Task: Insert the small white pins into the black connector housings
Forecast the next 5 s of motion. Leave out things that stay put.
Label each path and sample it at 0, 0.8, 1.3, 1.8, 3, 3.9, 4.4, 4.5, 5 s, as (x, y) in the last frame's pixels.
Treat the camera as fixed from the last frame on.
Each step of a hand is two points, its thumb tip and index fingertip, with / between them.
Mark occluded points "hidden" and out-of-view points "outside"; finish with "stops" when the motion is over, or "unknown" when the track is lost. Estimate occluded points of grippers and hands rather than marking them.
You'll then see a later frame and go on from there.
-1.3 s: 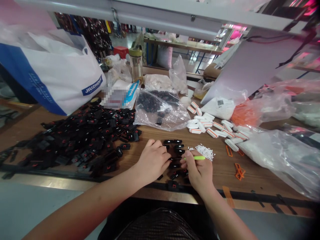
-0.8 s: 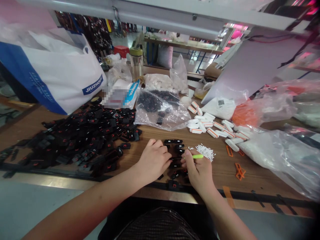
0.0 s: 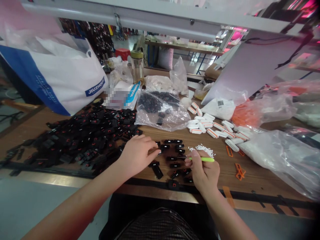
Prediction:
green-handled tweezers: (199, 159) (181, 154) (180, 155) (180, 157) (201, 151) (184, 149) (186, 150) (183, 150) (182, 147)
left hand: (160, 151)/(157, 151) (160, 159)/(161, 157) (160, 159)/(161, 157) (160, 159)/(161, 157) (162, 148)/(163, 145) (162, 154)/(162, 154) stops
right hand: (193, 152)/(186, 158) (174, 150)/(170, 156) (172, 151)/(169, 158) (173, 153)/(169, 159) (192, 145)/(186, 152) (176, 144)/(174, 151) (177, 145)/(173, 152) (176, 146)/(173, 152) (175, 143)/(173, 151)

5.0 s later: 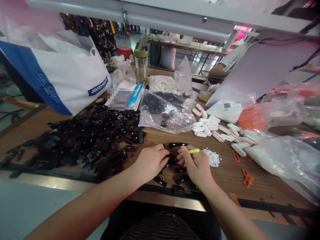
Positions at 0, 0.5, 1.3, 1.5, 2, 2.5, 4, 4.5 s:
green-handled tweezers: (189, 152) (190, 144) (183, 145) (181, 145) (180, 147) (202, 138) (193, 142) (193, 143)
left hand: (167, 158)/(168, 157) (160, 151)/(163, 147) (161, 153)/(162, 153) (161, 153)/(162, 153) (161, 153)/(163, 152) (165, 154)/(164, 151) (171, 148)/(175, 145) (171, 148)/(175, 146)
right hand: (182, 148)/(178, 155) (182, 139)/(178, 145) (176, 140)/(173, 147) (174, 141)/(171, 148) (173, 142)/(170, 149) (192, 133)/(188, 141) (187, 136)/(183, 144) (186, 137)/(182, 144)

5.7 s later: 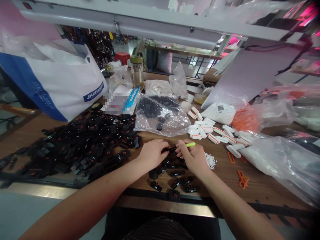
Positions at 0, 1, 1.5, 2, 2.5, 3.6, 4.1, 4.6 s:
green-handled tweezers: (185, 146) (199, 146) (200, 146) (200, 146) (195, 146) (197, 146) (200, 145) (204, 148)
left hand: (168, 152)/(170, 150) (177, 150)/(179, 148) (177, 150)/(179, 148) (177, 150)/(179, 148) (177, 150)/(178, 148) (177, 151)/(179, 148) (175, 148)/(177, 145) (180, 154)/(181, 152)
right hand: (180, 140)/(177, 147) (192, 140)/(189, 146) (192, 140)/(189, 146) (192, 141)/(189, 146) (189, 141)/(186, 148) (190, 141)/(187, 147) (193, 139)/(189, 146) (196, 142)/(193, 150)

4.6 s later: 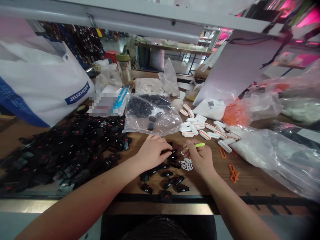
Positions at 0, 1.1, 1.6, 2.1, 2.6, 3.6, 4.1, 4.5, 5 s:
green-handled tweezers: (194, 146) (194, 146) (192, 147) (195, 147) (191, 147) (201, 148) (197, 152) (194, 152) (194, 153)
left hand: (171, 153)/(172, 151) (171, 152)/(173, 150) (170, 152)/(173, 151) (170, 152)/(173, 151) (170, 152)/(173, 151) (172, 160)/(174, 157) stops
right hand: (185, 141)/(183, 149) (185, 140)/(184, 148) (185, 141)/(182, 149) (186, 142)/(183, 149) (184, 142)/(181, 150) (191, 142)/(187, 151) (188, 146)/(185, 154) (187, 146)/(183, 154) (186, 148)/(183, 155)

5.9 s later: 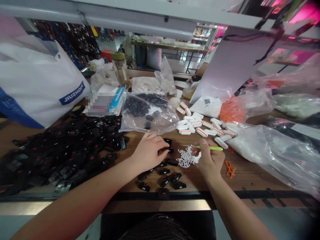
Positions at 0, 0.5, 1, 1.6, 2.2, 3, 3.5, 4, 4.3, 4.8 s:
green-handled tweezers: (205, 147) (207, 148) (211, 148) (213, 148) (214, 148) (213, 147) (211, 146) stops
black connector housing: (173, 163) (174, 162) (171, 147) (167, 142) hidden hidden hidden hidden hidden hidden
bunch of black connector housings: (162, 173) (162, 173) (162, 173) (162, 173) (162, 173) (139, 162) (110, 144) stops
left hand: (169, 151)/(171, 149) (174, 163)/(174, 161) (167, 146)/(172, 143) (165, 143)/(165, 141) (165, 153)/(167, 148) (165, 178)/(166, 171) (122, 154)/(129, 151) (74, 134)/(84, 124) (99, 176)/(101, 156) (81, 133)/(86, 127)
right hand: (203, 139)/(194, 145) (205, 139)/(195, 145) (209, 139)/(199, 145) (210, 139)/(200, 144) (212, 139)/(201, 144) (211, 139)/(201, 144) (206, 138)/(199, 143) stops

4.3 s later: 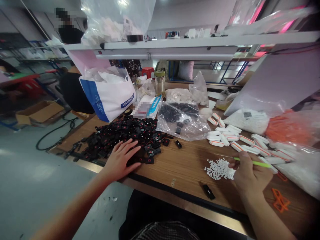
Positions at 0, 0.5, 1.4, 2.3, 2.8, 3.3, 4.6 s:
green-handled tweezers: (248, 161) (248, 161) (248, 161) (248, 161) (257, 164) (268, 169) hidden
bunch of black connector housings: (149, 142) (149, 142) (141, 139) hidden hidden hidden hidden
left hand: (139, 163)/(142, 148) (133, 129)/(135, 125) (144, 133)/(146, 134) (203, 198)/(209, 188) (170, 165)/(170, 163) (167, 132)/(167, 129) (175, 115)/(174, 119)
right hand: (240, 151)/(232, 157) (242, 152)/(233, 156) (241, 152)/(232, 157) (244, 151)/(234, 155) (255, 153)/(241, 157) (257, 164)/(259, 163) (172, 126)/(174, 118)

